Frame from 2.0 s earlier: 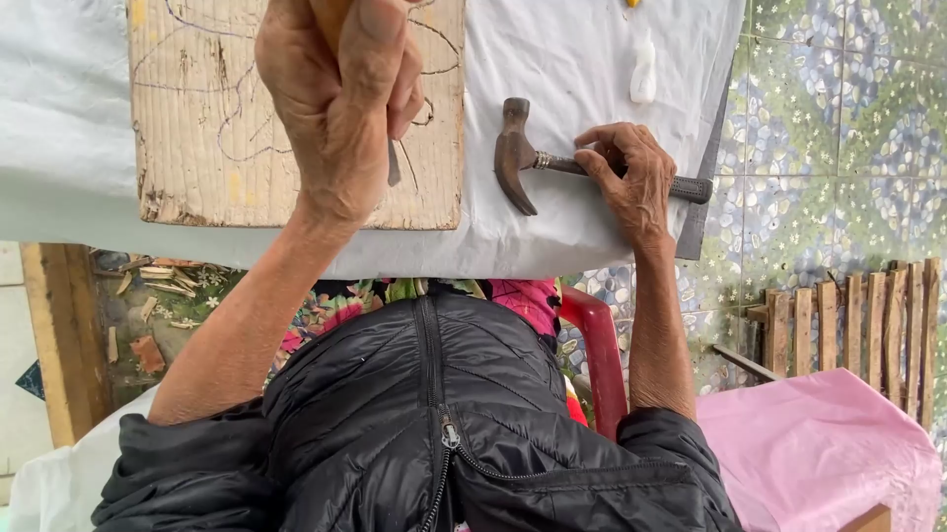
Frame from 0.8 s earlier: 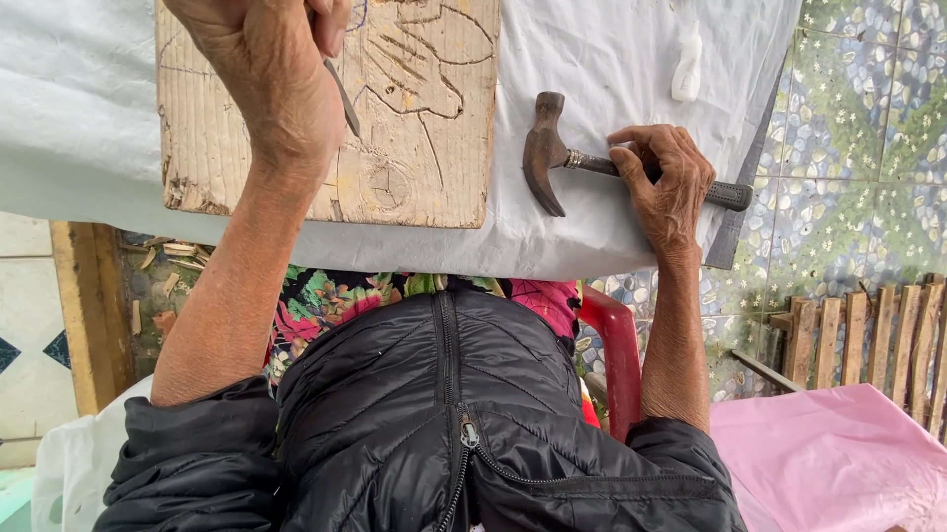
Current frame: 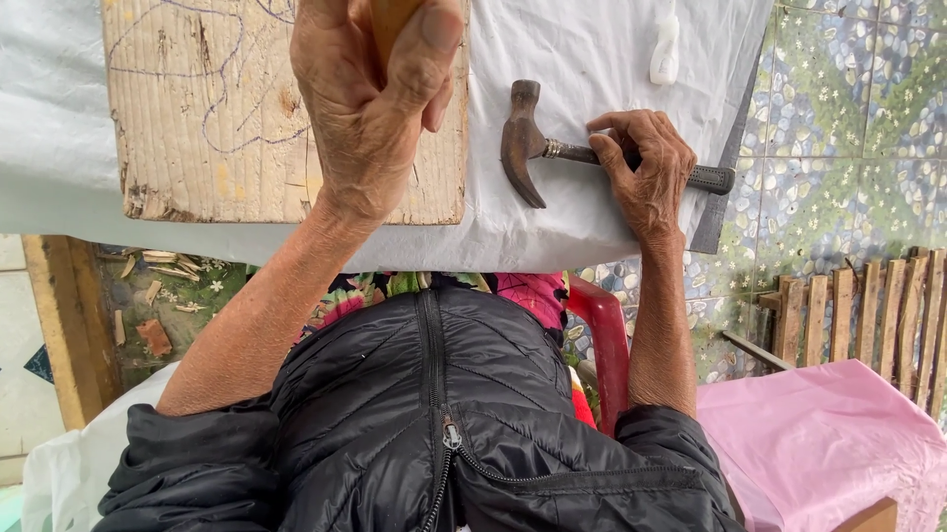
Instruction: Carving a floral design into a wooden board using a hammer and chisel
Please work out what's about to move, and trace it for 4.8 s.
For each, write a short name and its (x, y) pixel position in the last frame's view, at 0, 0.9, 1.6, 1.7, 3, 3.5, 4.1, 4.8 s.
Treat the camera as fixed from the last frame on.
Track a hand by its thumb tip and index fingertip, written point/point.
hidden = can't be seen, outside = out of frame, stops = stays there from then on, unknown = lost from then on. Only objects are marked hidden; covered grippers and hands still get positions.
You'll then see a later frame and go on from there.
claw hammer with black handle: (576, 152) (576, 152) (576, 152) (576, 152) (838, 61) outside (709, 42) (737, 105)
chisel with wooden handle: (397, 52) (403, 66) (396, 73) (395, 72) (470, 88) (477, 95) (406, 48) (377, 52)
left hand: (441, 29)/outside (466, 27)/outside (464, 26)/(405, 7) (462, 26)/(404, 0) (540, 86)/(495, 74) (536, 94)/(503, 81) (462, 27)/(434, 72) (426, 18)/(424, 66)
right hand: (596, 135)/(595, 133) (595, 131)/(594, 131) (594, 131)/(594, 132) (595, 131)/(594, 132) (835, 105)/(840, 86) (883, 44)/outside (734, 99)/(752, 54) (744, 155)/(759, 118)

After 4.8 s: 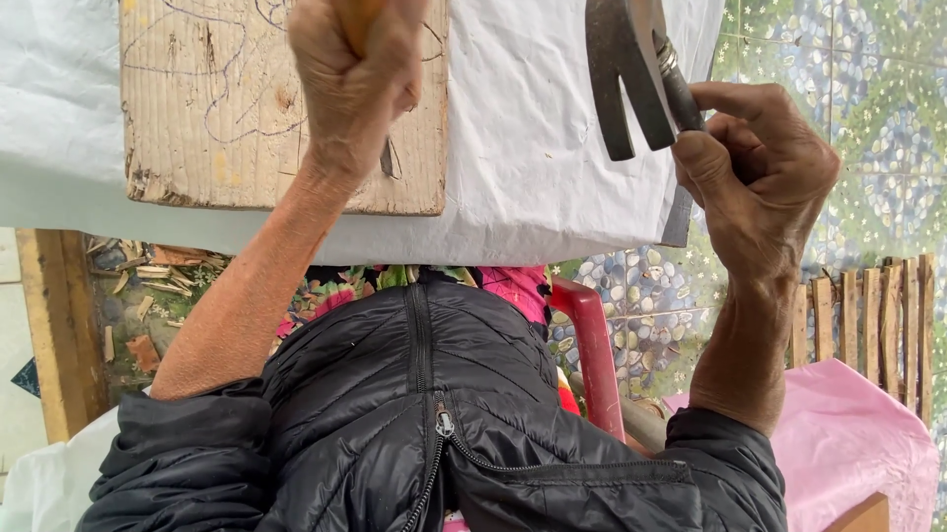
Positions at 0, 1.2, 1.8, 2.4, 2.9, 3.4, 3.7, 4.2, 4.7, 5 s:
claw hammer with black handle: (675, 86) (720, 53) (697, 48) (684, 52) (721, 20) outside (604, 8) (635, 111) (699, 82) (684, 84)
chisel with wooden handle: (364, 44) (385, 54) (396, 57) (399, 58) (414, 62) (435, 68) (433, 64) (354, 46) (330, 36) (343, 48)
left hand: (406, 15)/(405, 57) (444, 20)/(421, 52) (457, 29)/(414, 74) (459, 26)/(403, 73) (470, 38)/(421, 64) (485, 61)/(466, 46) (483, 61)/(464, 57) (410, 12)/(388, 50) outside/(378, 8) outside/(395, 39)
right hand: (683, 127)/(694, 96) (712, 60)/(733, 37) (691, 62)/(708, 46) (683, 76)/(697, 49) (741, 19)/(745, 5) outside (629, 64)/(631, 13) (658, 151)/(674, 109) (697, 117)/(715, 90) (685, 119)/(699, 95)

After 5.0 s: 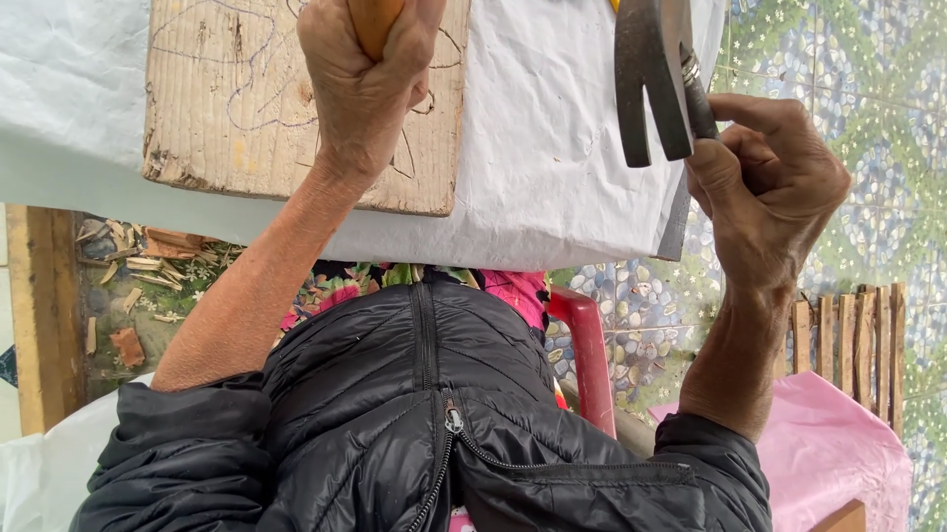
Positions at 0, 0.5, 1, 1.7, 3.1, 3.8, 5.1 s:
claw hammer with black handle: (695, 98) (690, 101) (824, 77) (617, 53) (752, 91) (578, 58) (678, 79)
chisel with wooden handle: (377, 44) (391, 54) (451, 80) (455, 72) (423, 75) (419, 72) (366, 34)
left hand: outside/(427, 40) (456, 15)/(441, 36) (508, 70)/(473, 69) (494, 82)/(486, 67) (477, 62)/(453, 51) (472, 63)/(452, 44) (423, 4)/(407, 40)
right hand: (695, 131)/(708, 110) (687, 133)/(700, 113) (823, 39)/(828, 34) (634, 96)/(637, 66) (766, 78)/(763, 80) (604, 94)/(603, 58) (675, 88)/(679, 75)

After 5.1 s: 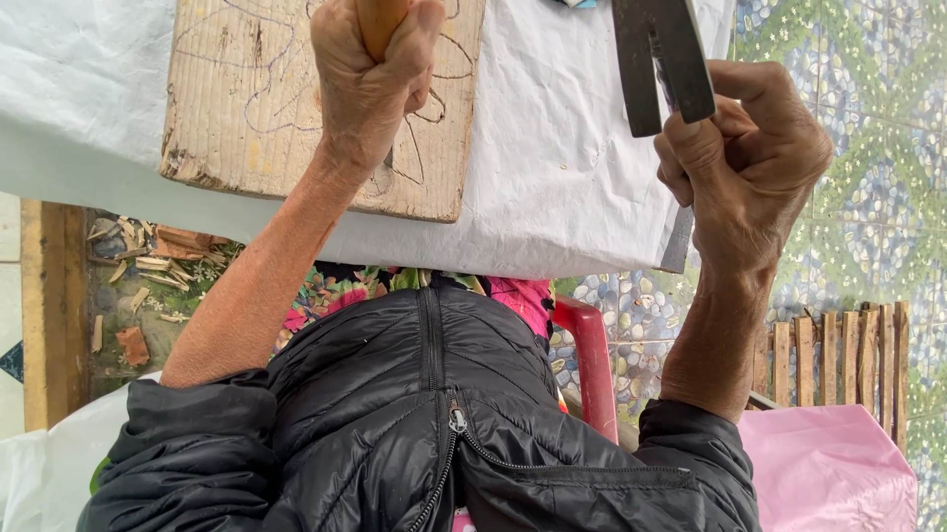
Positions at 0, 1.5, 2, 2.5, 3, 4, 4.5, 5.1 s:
claw hammer with black handle: (681, 92) (575, 32) (572, 153) (562, 157) (537, 187) (658, 242) (684, 226) (664, 228)
chisel with wooden handle: (380, 44) (430, 61) (325, 61) (326, 69) (324, 72) (525, 192) (525, 184) (518, 185)
left hand: (436, 17)/(419, 50) (470, 66)/(456, 76) outside/(324, 58) outside/(312, 62) outside/(311, 68) (581, 197)/(570, 188) (583, 187)/(571, 176) (577, 184)/(561, 171)
right hand: (678, 100)/(681, 88) (598, 73)/(600, 38) (578, 177)/(575, 161) (565, 177)/(563, 168) (545, 204)/(544, 196) (658, 265)/(634, 245) (672, 258)/(648, 234) (652, 254)/(631, 231)

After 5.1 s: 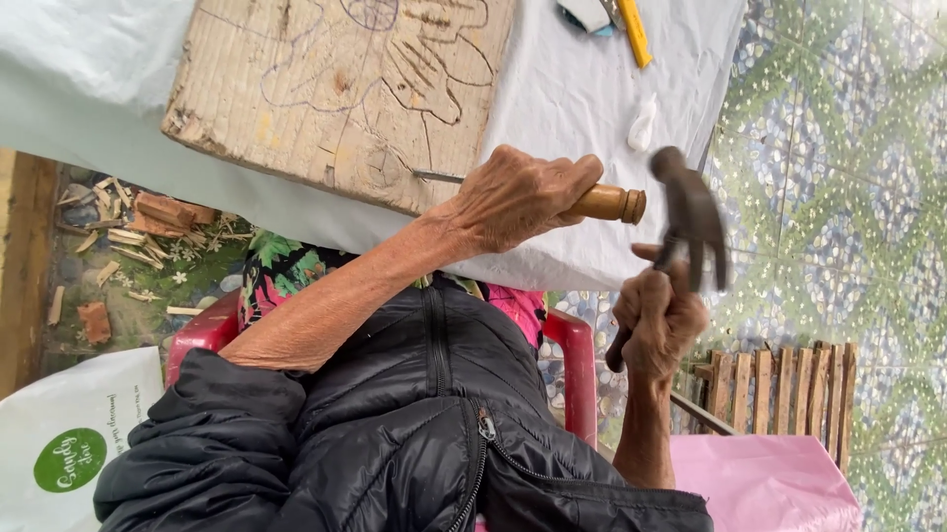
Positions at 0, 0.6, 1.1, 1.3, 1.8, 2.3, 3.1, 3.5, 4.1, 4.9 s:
claw hammer with black handle: (670, 248) (662, 236) (648, 236) (644, 234) (635, 235) (694, 180) (670, 156) (672, 159) (655, 96) (656, 171)
chisel with wooden handle: (536, 192) (536, 170) (432, 51) (425, 49) (423, 57) (501, 87) (412, 52) (427, 57) (494, 88) (402, 54)
left hand: (592, 197)/(580, 183) (586, 166)/(574, 163) (485, 16)/(466, 53) (468, 30)/(448, 62) (471, 40)/(431, 73) (544, 87)/(512, 90) (466, 32)/(445, 74) (486, 41)/(458, 74) (535, 104)/(527, 81) (452, 20)/(423, 76)
right hand: (657, 272)/(638, 248) (655, 259)/(630, 241) (643, 257)/(621, 238) (638, 255)/(619, 237) (631, 252)/(611, 236) (680, 213)/(658, 217) (678, 182)/(670, 158) (674, 180)/(664, 168) (670, 127)/(661, 100) (653, 195)/(635, 188)

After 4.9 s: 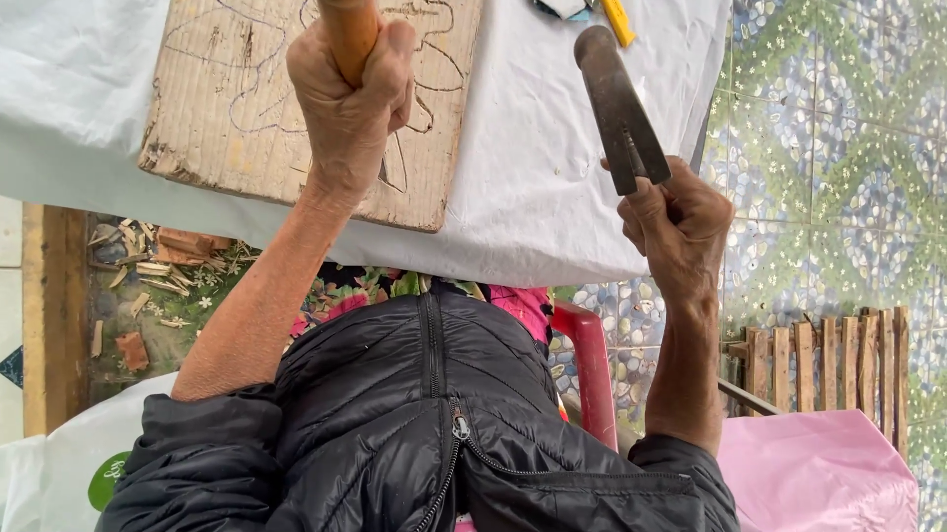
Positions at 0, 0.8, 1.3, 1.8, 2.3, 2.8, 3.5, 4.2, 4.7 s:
claw hammer with black handle: (636, 155) (688, 108) (631, 49) (652, 83) (589, 129) (556, 171) stops
chisel with wooden handle: (360, 71) (427, 74) (431, 86) (433, 86) (277, 65) outside (245, 6) stops
left hand: (404, 31)/(384, 89) (480, 66)/(440, 90) (478, 80)/(450, 92) (481, 87)/(452, 95) (287, 4)/(305, 58) outside (310, 9)/outside (310, 8)/outside outside
right hand: (634, 180)/(618, 174) (685, 130)/(658, 126) (644, 73)/(626, 46) (661, 99)/(638, 87) (599, 154)/(586, 141) (557, 183)/(567, 175) stops

